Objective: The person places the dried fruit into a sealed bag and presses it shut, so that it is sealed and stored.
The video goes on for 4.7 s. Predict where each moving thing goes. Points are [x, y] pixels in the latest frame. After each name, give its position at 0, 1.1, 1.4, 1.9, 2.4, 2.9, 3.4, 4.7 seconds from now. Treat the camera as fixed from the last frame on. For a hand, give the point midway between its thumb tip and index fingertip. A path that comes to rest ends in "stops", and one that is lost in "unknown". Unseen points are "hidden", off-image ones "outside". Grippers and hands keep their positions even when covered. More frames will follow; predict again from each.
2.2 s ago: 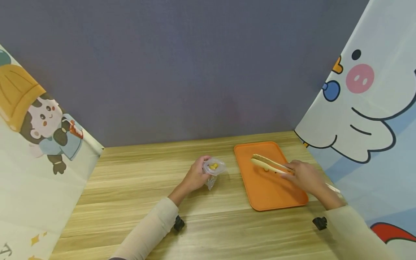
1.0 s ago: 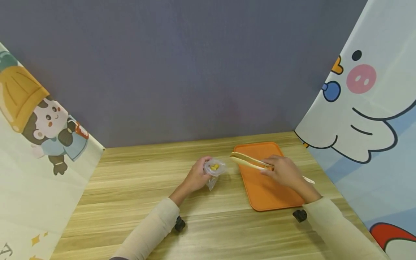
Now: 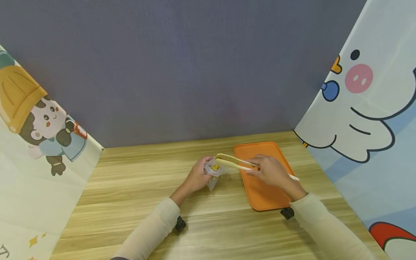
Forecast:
cream plastic tongs: [252, 166] [259, 164] [266, 165] [275, 169] [286, 173] [291, 175] [296, 178] [299, 180]
yellow dried fruit piece: [219, 157] [220, 166] [220, 166] [217, 166] stops
right hand: [249, 168] [256, 166] [263, 167] [273, 170] [283, 175] [289, 177] [293, 179] [297, 181]

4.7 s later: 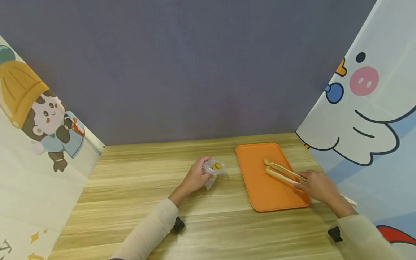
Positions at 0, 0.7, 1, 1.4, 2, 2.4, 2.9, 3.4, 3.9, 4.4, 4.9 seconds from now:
cream plastic tongs: [302, 181] [300, 181] [299, 180] [298, 179] [294, 177] [289, 176] [284, 172] [277, 170] [268, 168] [258, 167] [251, 167]
yellow dried fruit piece: [269, 168] [268, 167] [268, 166] [267, 165] [263, 164] [258, 162] [253, 160] [245, 158] [236, 158] [226, 157] [218, 157]
right hand: [299, 182] [298, 182] [298, 182] [296, 181] [292, 178] [287, 177] [282, 174] [274, 171] [265, 170] [254, 169] [247, 168]

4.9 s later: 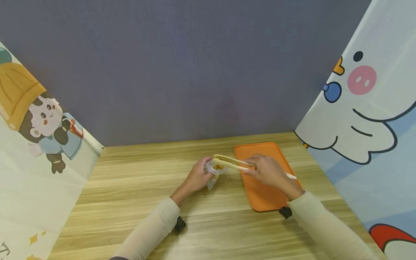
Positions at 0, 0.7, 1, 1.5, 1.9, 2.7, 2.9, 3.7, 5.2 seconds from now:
cream plastic tongs: [250, 167] [249, 166] [255, 164] [265, 161] [273, 162] [285, 168] [288, 169] [295, 172] [295, 172]
right hand: [246, 168] [244, 167] [251, 165] [263, 162] [271, 163] [281, 167] [284, 169] [291, 172] [293, 173]

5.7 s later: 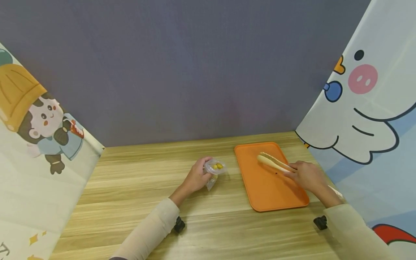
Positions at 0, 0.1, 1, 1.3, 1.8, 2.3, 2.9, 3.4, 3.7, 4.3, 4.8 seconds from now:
cream plastic tongs: [292, 171] [292, 171] [279, 170] [274, 169] [265, 169] [257, 168] [250, 170] [248, 170] [252, 166] [264, 167] [278, 167]
yellow dried fruit piece: [261, 155] [260, 155] [248, 155] [242, 154] [233, 154] [225, 154] [216, 158] hidden hidden hidden hidden
right hand: [289, 172] [288, 172] [276, 171] [271, 170] [262, 170] [254, 169] [245, 171] [244, 171] [248, 166] [260, 166] [275, 166]

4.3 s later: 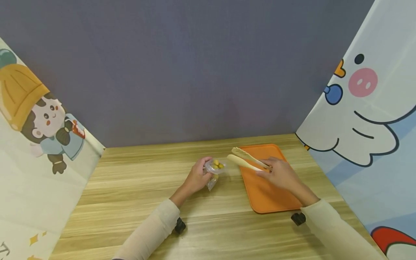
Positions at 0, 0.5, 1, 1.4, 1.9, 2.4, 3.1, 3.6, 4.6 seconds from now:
cream plastic tongs: [265, 168] [279, 168] [293, 169] [301, 171] [311, 174] [315, 178] [315, 182] stops
right hand: [261, 168] [276, 167] [288, 167] [297, 169] [308, 173] [314, 181] [313, 183] [316, 174] [271, 164]

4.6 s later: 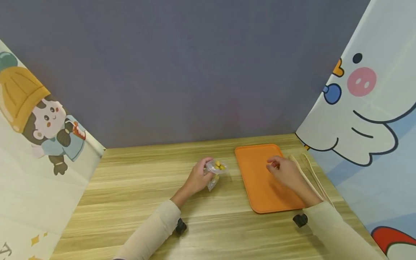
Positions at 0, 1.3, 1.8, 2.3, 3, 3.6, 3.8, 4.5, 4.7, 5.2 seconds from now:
clear zip bag: [216, 172] [216, 174] [216, 175] [216, 174] [219, 177] [225, 176] [226, 176] [226, 177] [225, 174] [225, 169]
left hand: [215, 166] [217, 166] [218, 166] [218, 166] [220, 168] [219, 170] [216, 170] [220, 185] [217, 179] [211, 173]
right hand: [270, 164] [222, 173] [223, 175] [222, 177] [224, 174] [230, 171] [232, 170] [233, 169] [236, 168] [244, 164]

